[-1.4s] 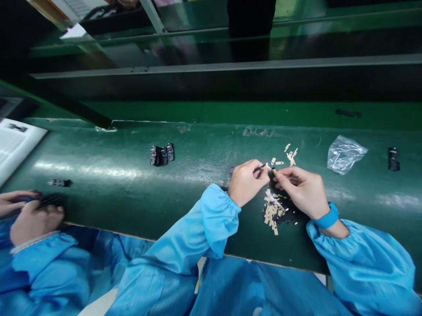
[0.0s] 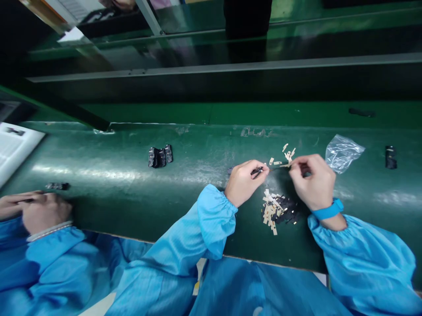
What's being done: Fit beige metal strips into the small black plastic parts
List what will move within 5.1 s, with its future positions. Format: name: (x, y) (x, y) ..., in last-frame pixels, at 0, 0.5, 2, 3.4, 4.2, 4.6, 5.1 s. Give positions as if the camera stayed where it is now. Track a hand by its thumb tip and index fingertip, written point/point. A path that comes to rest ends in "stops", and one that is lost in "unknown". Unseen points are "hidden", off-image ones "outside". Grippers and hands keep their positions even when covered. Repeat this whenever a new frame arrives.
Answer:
small black plastic part: (257, 171) (258, 174) (270, 168) (274, 171) stops
thin beige and black strip: (272, 168) (270, 166) (277, 175) (279, 175) stops
left hand: (266, 172)/(267, 173) (267, 170)/(264, 169) (267, 165)/(266, 165) (268, 176)/(278, 168) stops
right hand: (295, 166)/(290, 167) (291, 162)/(292, 166) (278, 170)/(284, 173) (274, 174)/(283, 177) (275, 175)/(282, 176) stops

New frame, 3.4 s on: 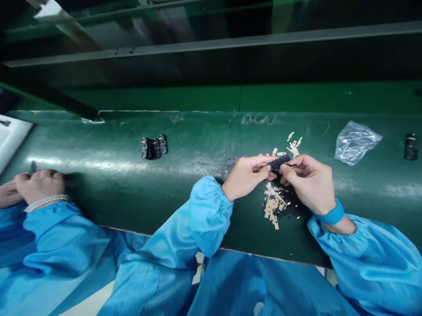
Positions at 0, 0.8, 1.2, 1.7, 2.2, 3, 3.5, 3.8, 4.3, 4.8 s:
thin beige and black strip: (283, 167) (282, 166) (282, 166) (284, 165) (281, 155) hidden hidden hidden hidden hidden
left hand: (270, 168)/(282, 159) (270, 168)/(281, 159) (271, 169)/(282, 160) (274, 170)/(281, 161) (273, 163)/(274, 156) (280, 176)/(275, 172) (282, 176)/(276, 173) (276, 172)/(279, 167) (272, 172)/(278, 167) (279, 172)/(276, 167)
right hand: (277, 166)/(287, 169) (278, 167)/(286, 168) (278, 167)/(286, 169) (281, 167)/(287, 168) (292, 162)/(296, 159) (285, 167)/(288, 172) (286, 169)/(289, 172) (285, 168)/(287, 172) (283, 166)/(288, 161) (283, 164)/(287, 167)

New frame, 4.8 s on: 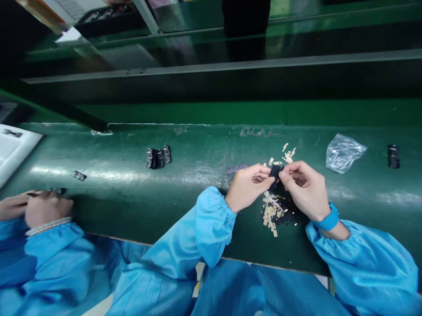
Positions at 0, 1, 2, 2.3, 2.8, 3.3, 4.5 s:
small black plastic part: (276, 172) (278, 173) (275, 176) (280, 161) (340, 101) stops
small black plastic part: (237, 169) (237, 169) (237, 169) (237, 169) (238, 165) (252, 168) (262, 174)
thin beige and black strip: hidden hidden hidden hidden hidden (268, 194) (272, 179)
left hand: (276, 180)/(273, 176) (279, 182)/(270, 173) (278, 180)/(273, 172) (244, 150)/(247, 146) (239, 169)/(244, 164) (257, 167)/(259, 157) (262, 175)/(274, 173)
right hand: (279, 173)/(283, 175) (278, 174)/(283, 176) (280, 177)/(280, 174) (291, 155)/(298, 159) (283, 169)/(282, 171) (269, 197)/(266, 194) (272, 186)/(274, 182)

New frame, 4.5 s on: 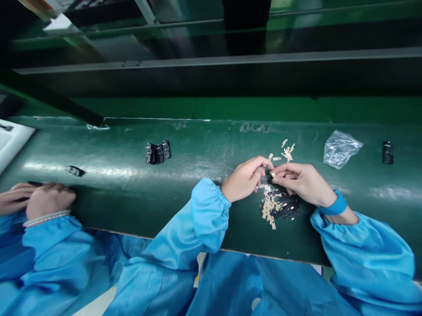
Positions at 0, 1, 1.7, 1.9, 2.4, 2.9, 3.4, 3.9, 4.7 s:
small black plastic part: (261, 169) (259, 162) (250, 156) (253, 160) (256, 161) (251, 158) (249, 152) (263, 160) (276, 164)
thin beige and black strip: (271, 174) (271, 170) (270, 165) (270, 168) (271, 169) (271, 167) (276, 170) (274, 167) (280, 168)
left hand: (261, 170)/(272, 168) (268, 173)/(270, 170) (259, 164)/(264, 158) (266, 168)/(267, 167) (266, 172)/(269, 171) (266, 169)/(262, 162) (268, 169)/(264, 149) (260, 156)/(264, 155) (269, 173)/(272, 165)
right hand: (271, 181)/(273, 177) (272, 170)/(270, 174) (276, 170)/(273, 170) (276, 171)/(270, 170) (274, 172)/(270, 172) (290, 158)/(290, 155) (278, 166)/(282, 172) (275, 168)/(279, 170) (278, 169)/(282, 172)

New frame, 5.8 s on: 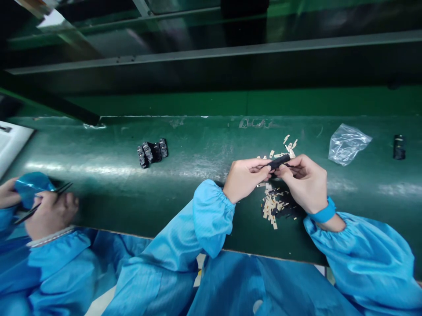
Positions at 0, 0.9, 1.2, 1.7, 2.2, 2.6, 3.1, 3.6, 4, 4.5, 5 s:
small black plastic part: (278, 162) (273, 159) (277, 162) (275, 164) (273, 168) (275, 169) (274, 169) (271, 172) (272, 172) (274, 168) (275, 169)
thin beige and black strip: (282, 165) (283, 156) (284, 161) (280, 161) hidden hidden hidden hidden hidden hidden hidden
left hand: (270, 170)/(273, 162) (270, 167)/(270, 161) (275, 168)/(269, 165) (279, 169)/(273, 163) (275, 174)/(267, 173) (278, 178)/(269, 176) (275, 174)/(268, 176) (274, 175)/(272, 175) (273, 175)/(272, 174) (274, 171)/(267, 172) (279, 173)/(268, 173)
right hand: (279, 167)/(285, 170) (283, 165)/(290, 158) (286, 162)/(286, 159) (283, 167)/(282, 158) (281, 169)/(280, 171) (282, 171)/(287, 176) (282, 171)/(285, 176) (282, 171)/(284, 176) (283, 171)/(285, 176) (288, 168)/(295, 147) (280, 167)/(283, 172)

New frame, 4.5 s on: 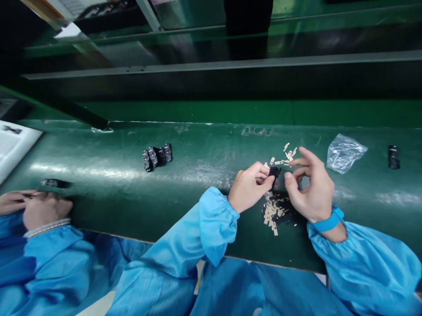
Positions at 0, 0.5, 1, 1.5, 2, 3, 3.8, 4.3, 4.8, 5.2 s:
small black plastic part: (274, 175) (276, 175) (276, 176) (276, 181) (277, 184) (273, 182) stops
left hand: (275, 178)/(268, 178) (279, 179)/(269, 179) (281, 179)/(270, 180) (281, 179)/(279, 184) (282, 182)/(279, 188) (279, 178)/(279, 183) stops
right hand: (288, 174)/(294, 155) (281, 173)/(283, 178) (281, 172)/(284, 176) (288, 175)/(284, 175) (284, 178)/(285, 178) (289, 173)/(289, 170) (288, 173)/(290, 177) (288, 172)/(289, 176) (302, 165)/(297, 156) (285, 177)/(284, 176)

